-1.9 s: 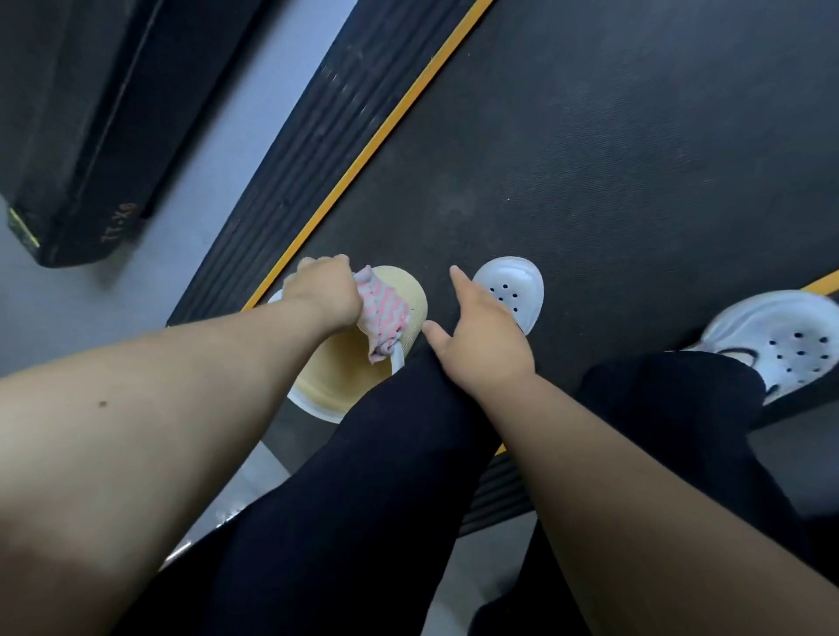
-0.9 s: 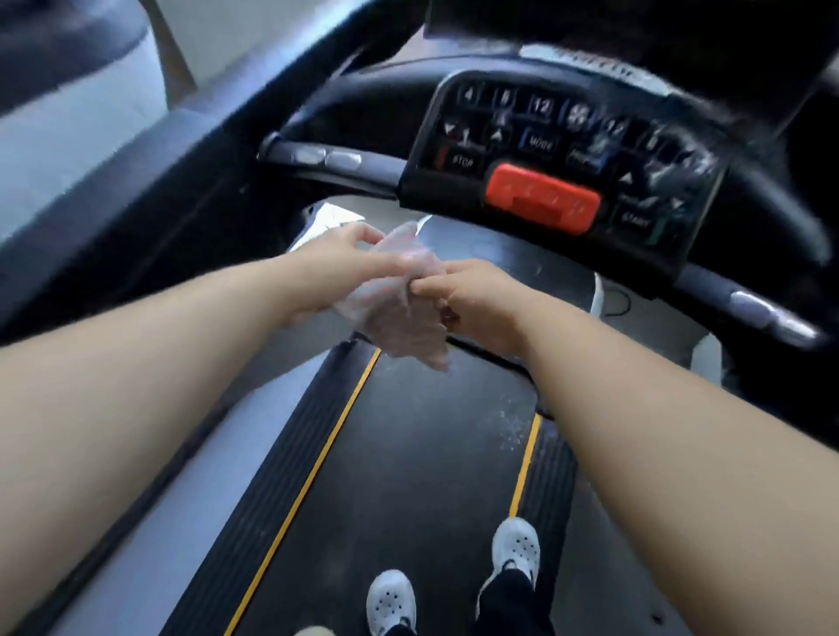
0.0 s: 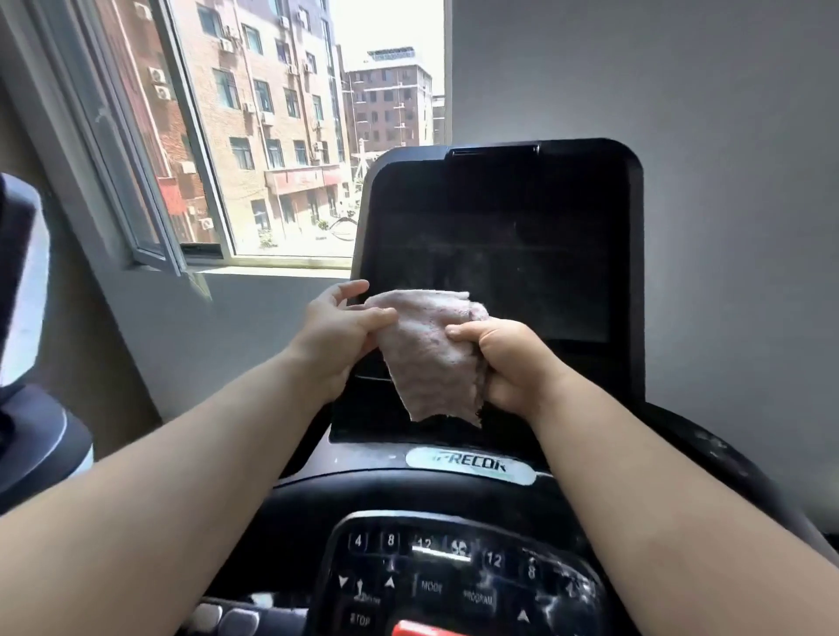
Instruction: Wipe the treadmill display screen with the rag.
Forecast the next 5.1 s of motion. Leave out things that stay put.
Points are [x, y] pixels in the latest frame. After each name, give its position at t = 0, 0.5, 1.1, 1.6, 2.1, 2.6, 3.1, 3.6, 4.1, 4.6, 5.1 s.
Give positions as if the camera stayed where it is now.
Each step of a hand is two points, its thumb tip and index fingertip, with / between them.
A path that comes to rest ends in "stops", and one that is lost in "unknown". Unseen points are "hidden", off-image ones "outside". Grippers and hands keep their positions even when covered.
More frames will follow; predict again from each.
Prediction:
pink patterned rag: [430, 354] [470, 200] [420, 218] [407, 207] [429, 198] [414, 208] [405, 231] [389, 253] [388, 271] [390, 299] [398, 300]
left hand: [394, 312]/[372, 287] [347, 251]/[350, 236] [369, 216]/[364, 193] [366, 217]/[365, 196] [366, 220]/[365, 197] [365, 218]/[366, 197] [362, 231]/[363, 210] [355, 262]/[355, 239] [356, 250]/[356, 231] stops
right hand: [445, 337]/[433, 330] [454, 203]/[456, 182] [402, 232]/[401, 207] [397, 220]/[392, 188] [415, 204]/[416, 179] [395, 221]/[397, 191] [387, 244]/[382, 212] [370, 270]/[364, 241] [374, 291]/[367, 263] [388, 318]/[373, 295] [400, 316]/[387, 292]

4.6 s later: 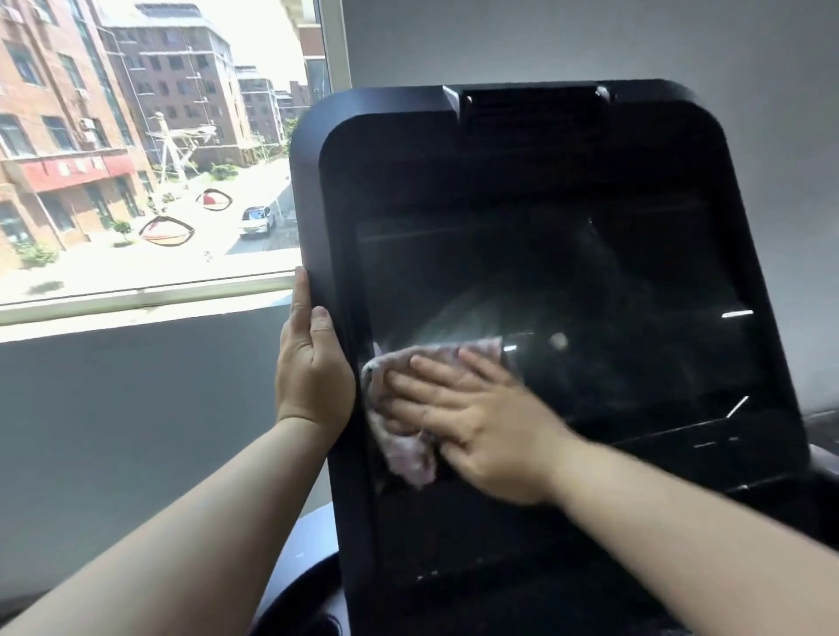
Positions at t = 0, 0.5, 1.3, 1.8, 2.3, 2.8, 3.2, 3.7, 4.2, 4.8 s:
pink patterned rag: [426, 396] [441, 392] [437, 462] [425, 432] [455, 360] [583, 421] [632, 447] [632, 390] [569, 319] [522, 315]
left hand: [314, 311]/[299, 266] [315, 311]/[300, 266] [334, 401]/[316, 351] [335, 405]/[318, 359] [344, 457]/[327, 406] [357, 423]/[336, 361] [418, 407]/[428, 358] [419, 401]/[429, 354] [417, 402]/[427, 358] [414, 408]/[425, 359]
right hand: [436, 437]/[384, 394] [456, 425]/[409, 379] [405, 513]/[372, 444] [391, 479]/[362, 408] [418, 382]/[423, 317] [546, 430]/[575, 368] [596, 463]/[614, 403] [594, 380]/[634, 341] [533, 334]/[558, 283] [492, 357]/[482, 298]

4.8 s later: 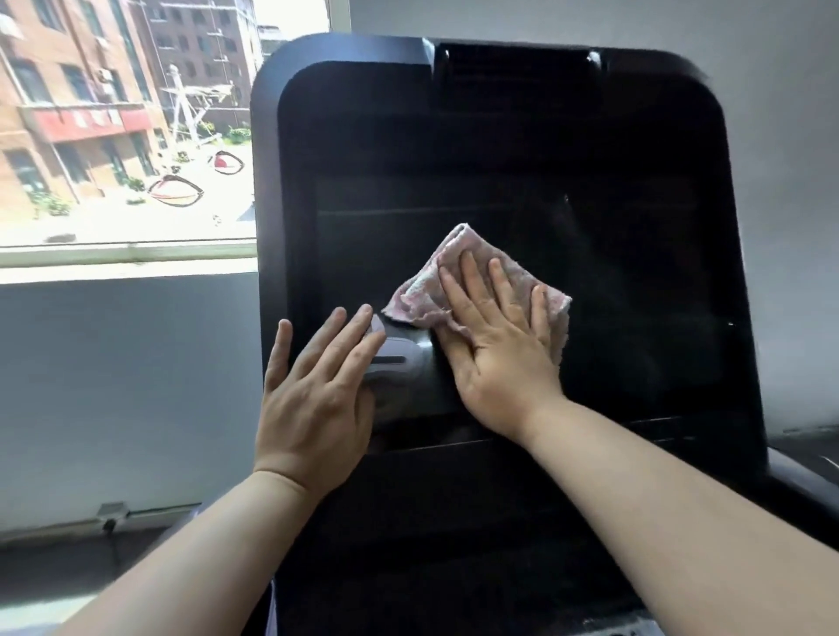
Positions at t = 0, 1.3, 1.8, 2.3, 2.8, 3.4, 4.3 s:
pink patterned rag: [477, 288] [468, 157] [417, 134] [389, 124] [347, 123] [415, 132] [568, 339]
left hand: [358, 375]/[375, 326] [490, 173]/[455, 116] [441, 146]/[418, 119] [405, 121]/[384, 101] [368, 127]/[332, 89] [434, 148]/[407, 97] [550, 391]/[579, 328]
right hand: [442, 329]/[437, 268] [599, 235]/[597, 189] [595, 236]/[598, 189] [599, 236]/[600, 189] [602, 235]/[600, 190] [652, 226]/[626, 192] [656, 249]/[632, 215]

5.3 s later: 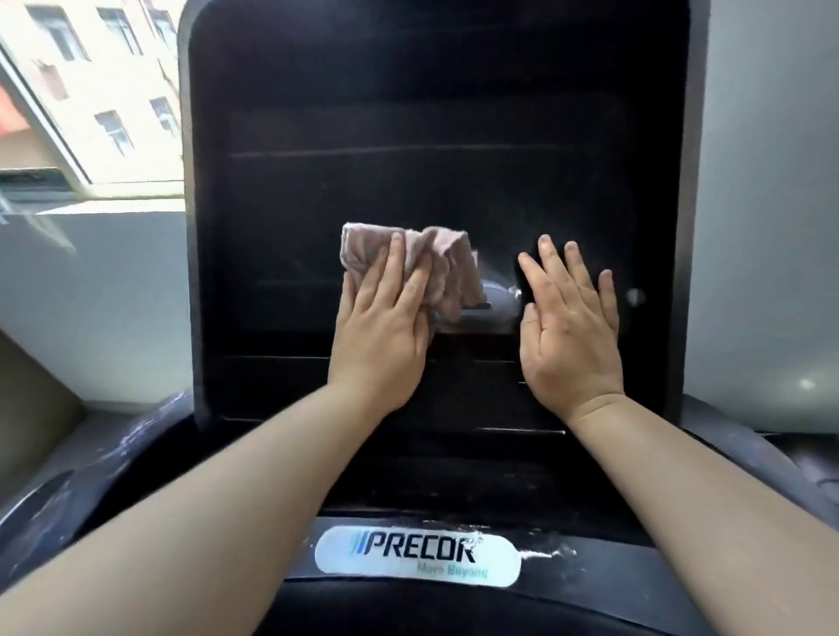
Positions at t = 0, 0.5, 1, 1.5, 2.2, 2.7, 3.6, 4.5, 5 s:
pink patterned rag: [412, 268] [390, 272] [409, 358] [517, 402] [629, 384] [566, 379] [529, 374] [633, 340] [620, 288]
left hand: [422, 303]/[423, 246] [408, 302]/[411, 245] [323, 315]/[356, 277] [448, 299]/[482, 258] [452, 301]/[481, 260] stops
right hand: [533, 304]/[528, 252] [502, 351]/[493, 295] [379, 399]/[400, 392] [493, 446]/[497, 424] [615, 397]/[613, 410] [547, 395]/[547, 402] [515, 393]/[519, 392] [615, 364]/[656, 323] [606, 322]/[633, 260]

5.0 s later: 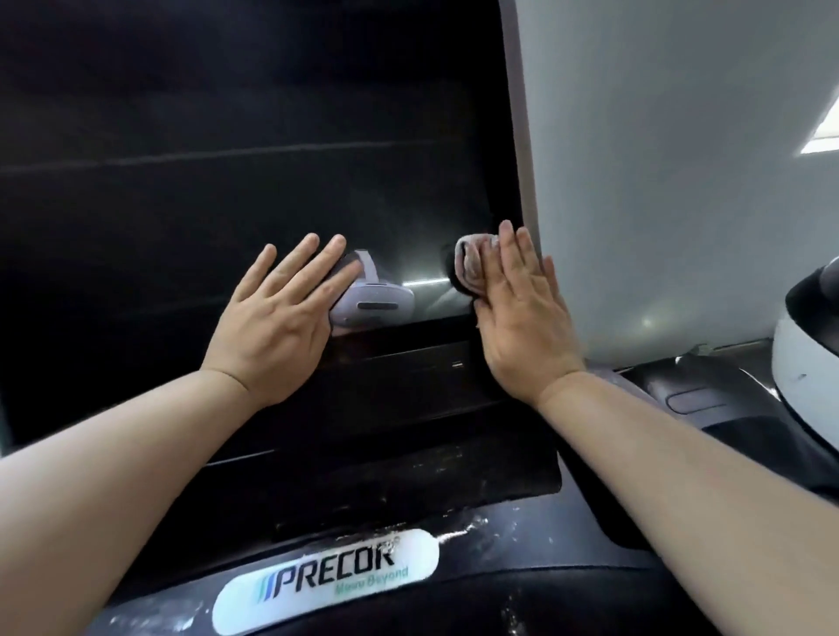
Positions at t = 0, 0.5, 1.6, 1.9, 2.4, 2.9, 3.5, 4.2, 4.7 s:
pink patterned rag: [485, 266] [446, 203] [346, 154] [280, 293] [223, 342] [260, 319] [313, 177] [469, 236] [489, 118]
left hand: [321, 307]/[349, 261] [272, 306]/[276, 243] [207, 342]/[199, 266] [193, 346]/[192, 269] [129, 323]/[147, 253] [218, 368]/[224, 282] [336, 195]/[315, 150] [479, 254]/[457, 206] [487, 124]/[486, 79]
right hand: [479, 300]/[492, 239] [435, 235]/[449, 177] [352, 190]/[343, 128] [301, 300]/[258, 270] [234, 371]/[199, 326] [261, 355]/[253, 277] [538, 177]/[528, 174] [535, 200]/[525, 175] [537, 201]/[529, 172]

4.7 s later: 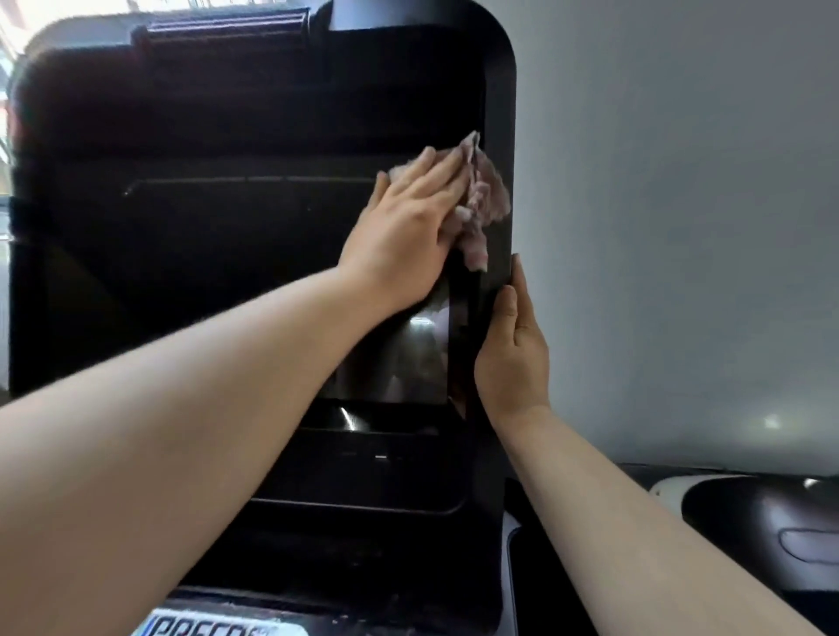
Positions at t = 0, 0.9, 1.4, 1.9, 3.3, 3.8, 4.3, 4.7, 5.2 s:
pink patterned rag: [461, 197] [442, 113] [412, 132] [202, 143] [290, 237] [383, 328] [415, 355] [343, 351] [342, 428]
left hand: [454, 205]/[465, 156] [425, 132]/[442, 86] [409, 154]/[412, 88] [225, 156]/[193, 120] [288, 275]/[286, 225] [349, 358]/[368, 294] [394, 394]/[404, 325] [361, 393]/[340, 329] [297, 447]/[320, 349]
right hand: [511, 291]/[514, 254] [499, 168]/[515, 156] [512, 117]/[527, 94] [476, 125]/[515, 91] [496, 264]/[507, 213] [495, 293]/[507, 243] [496, 301]/[509, 251] [490, 320]/[509, 269] [332, 483]/[351, 432]

